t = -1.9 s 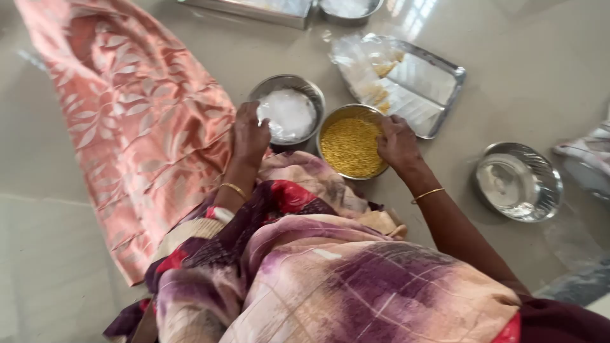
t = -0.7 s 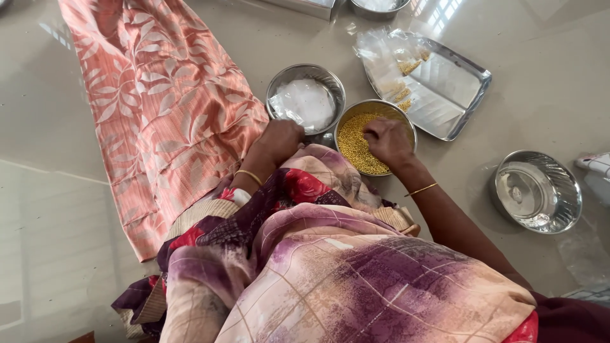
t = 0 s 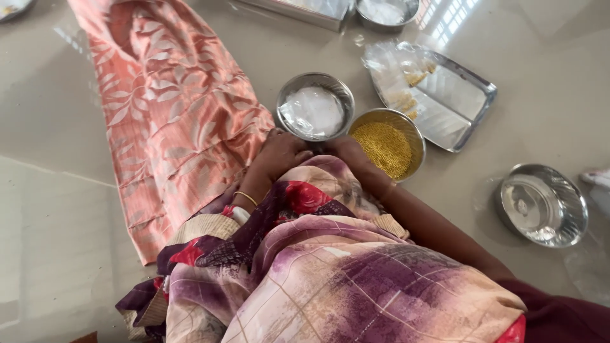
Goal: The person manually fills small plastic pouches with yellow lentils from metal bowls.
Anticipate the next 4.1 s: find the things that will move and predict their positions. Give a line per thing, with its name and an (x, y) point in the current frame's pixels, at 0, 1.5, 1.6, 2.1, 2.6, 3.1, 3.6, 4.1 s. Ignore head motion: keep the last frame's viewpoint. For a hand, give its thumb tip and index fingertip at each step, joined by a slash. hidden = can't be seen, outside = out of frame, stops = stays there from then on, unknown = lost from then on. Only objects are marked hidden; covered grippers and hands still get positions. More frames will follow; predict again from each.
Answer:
small clear plastic pouch: hidden (317, 140) (316, 143) (316, 150) (319, 147) (329, 144) (327, 143) (357, 137)
left hand: (310, 156)/(297, 159) (315, 131)/(306, 141) (314, 129)/(306, 139) (320, 136)/(311, 143) (318, 131)/(311, 146) (324, 148)/(318, 144) (322, 140)/(328, 134) (349, 132)/(355, 123)
right hand: (325, 152)/(320, 145) (323, 151)/(323, 129) (317, 155)/(319, 129) (319, 155)/(322, 131) (332, 143)/(329, 132) (341, 138)/(344, 127) (353, 140)/(351, 136) (370, 154)/(370, 146)

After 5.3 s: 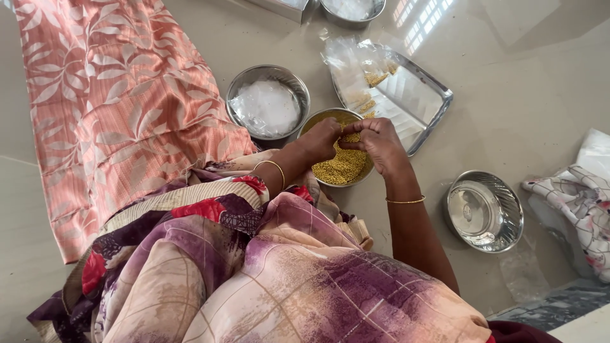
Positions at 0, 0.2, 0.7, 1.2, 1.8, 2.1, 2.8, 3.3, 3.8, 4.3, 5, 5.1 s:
small clear plastic pouch: (340, 139) (341, 139) (341, 143) (340, 144) (379, 138) (390, 126) (376, 126) (359, 98) (362, 96) (362, 96) hidden hidden
small clear plastic pouch: hidden hidden hidden hidden hidden hidden hidden hidden hidden (293, 110) (319, 132) (320, 132)
left hand: (331, 144)/(337, 138) (331, 146)/(335, 138) (337, 138)/(329, 140) (334, 139)/(338, 136) (318, 184)/(326, 181) (318, 183)/(321, 179) (321, 187)/(322, 181) (320, 188)/(322, 182) (326, 189)/(331, 181) (326, 189)/(322, 184) (305, 133)/(309, 136) (310, 136)/(311, 142)
right hand: (357, 138)/(344, 132) (355, 137)/(342, 134) (350, 147)/(349, 132) (349, 144)/(345, 142) (391, 137)/(387, 135) (401, 119)/(395, 118) (386, 129)/(391, 125) (366, 102)/(374, 93) (317, 99)/(316, 89) (302, 113)/(299, 103) (324, 128)/(326, 113) (326, 133)/(330, 117)

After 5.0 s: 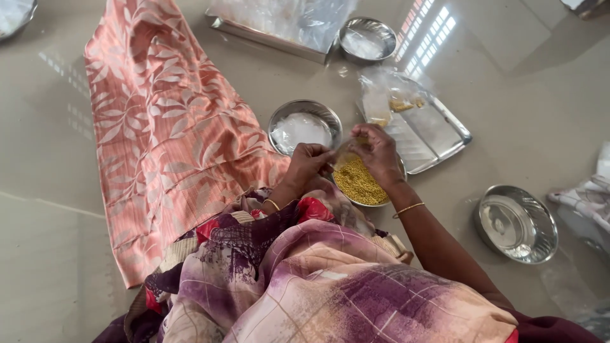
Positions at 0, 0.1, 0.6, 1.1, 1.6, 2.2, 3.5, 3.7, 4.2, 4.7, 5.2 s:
small clear plastic pouch: (346, 150) (346, 150) (358, 160) (360, 162) (349, 167) (355, 166) (345, 171) (350, 171) (353, 168) stops
left hand: (333, 152)/(336, 154) (337, 155)/(338, 160) (347, 158)/(348, 162) (364, 165)/(351, 162) (352, 156)/(351, 161) (352, 162)/(353, 156) (337, 172)/(342, 172) (346, 173)/(342, 171) (348, 177)/(346, 168) (350, 172)/(343, 165) (351, 172)/(346, 167)
right hand: (350, 145)/(351, 131) (352, 150)/(355, 135) (366, 159)/(366, 160) (362, 162)/(364, 164) (351, 171)/(350, 173) (356, 160)/(364, 164) (350, 183)/(349, 175) (362, 171)/(358, 167) (371, 164)/(356, 159) (364, 162)/(358, 156) (355, 173)/(363, 148)

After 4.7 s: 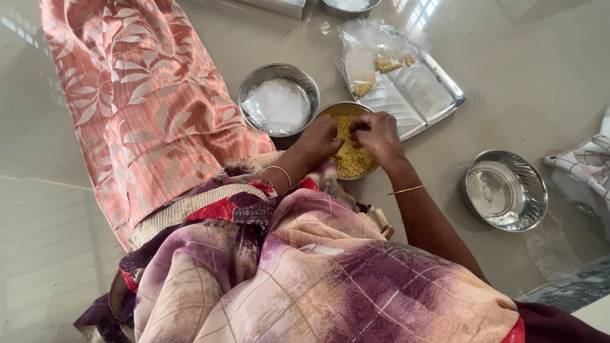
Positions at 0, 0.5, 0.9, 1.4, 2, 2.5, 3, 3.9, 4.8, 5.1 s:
small clear plastic pouch: (346, 140) (347, 137) (381, 122) (436, 83) (430, 78) (415, 78) hidden hidden hidden hidden
left hand: (340, 144)/(333, 137) (341, 144)/(336, 138) (343, 143)/(345, 128) (351, 154)/(351, 151) (355, 157)/(353, 153) (355, 151)/(353, 148) (239, 89)/(243, 92) (267, 112)/(258, 104) (279, 124)/(275, 105) (275, 125)/(274, 107)
right hand: (355, 133)/(349, 127) (346, 145)/(354, 118) (388, 124)/(384, 120) (446, 89)/(440, 87) (442, 79)/(440, 75) (443, 79)/(456, 73) (312, 99)/(309, 87) (294, 109)/(299, 98) (298, 111)/(295, 94) (297, 128)/(294, 105)

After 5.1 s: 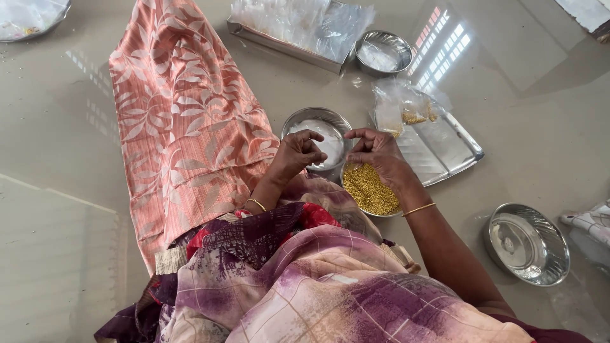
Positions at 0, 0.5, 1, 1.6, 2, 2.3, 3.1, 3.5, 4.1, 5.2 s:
small clear plastic pouch: (335, 149) (338, 154) (335, 159) (337, 155) (334, 152) (343, 160) (372, 164) (378, 163) (373, 163) (435, 125)
left hand: (325, 155)/(323, 140) (344, 155)/(323, 151) (329, 154)/(323, 153) (328, 162)/(335, 155) (328, 155)/(332, 149) (342, 156)/(344, 155) (362, 171)/(364, 166) (373, 171)/(363, 164) (369, 154)/(366, 153) (358, 159)/(358, 146)
right hand: (348, 158)/(345, 138) (338, 158)/(344, 148) (342, 153)/(348, 155) (344, 153)/(351, 153) (357, 184)/(359, 166) (370, 170)/(366, 168) (390, 156)/(376, 156) (395, 153)/(382, 152) (384, 163)/(381, 160) (447, 128)/(444, 124)

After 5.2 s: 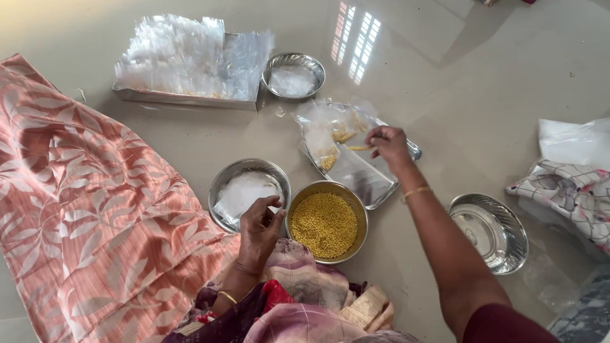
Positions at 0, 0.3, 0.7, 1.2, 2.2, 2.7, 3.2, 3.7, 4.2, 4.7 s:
small clear plastic pouch: (359, 140) (365, 131) (355, 129) (349, 124) hidden hidden hidden hidden hidden hidden
small clear plastic pouch: hidden hidden hidden hidden (245, 197) (233, 204) (232, 205) (232, 198) (230, 209) (235, 218)
left hand: (286, 212)/(282, 198) (291, 213)/(287, 201) (300, 212)/(297, 200) (234, 198)/(226, 193) (208, 211)/(208, 211) (228, 205)/(229, 205) (208, 202)/(213, 207) (210, 206)/(210, 207) (222, 210)/(214, 217) (237, 220)/(223, 229)
right hand: (371, 139)/(367, 137) (375, 128)/(371, 127) (359, 128)/(357, 123) (364, 125)/(360, 115) (260, 176)/(259, 173) (237, 193)/(240, 198) (249, 195)/(250, 194) (251, 190)/(256, 192) (234, 198)/(239, 195) (238, 211)/(237, 208)

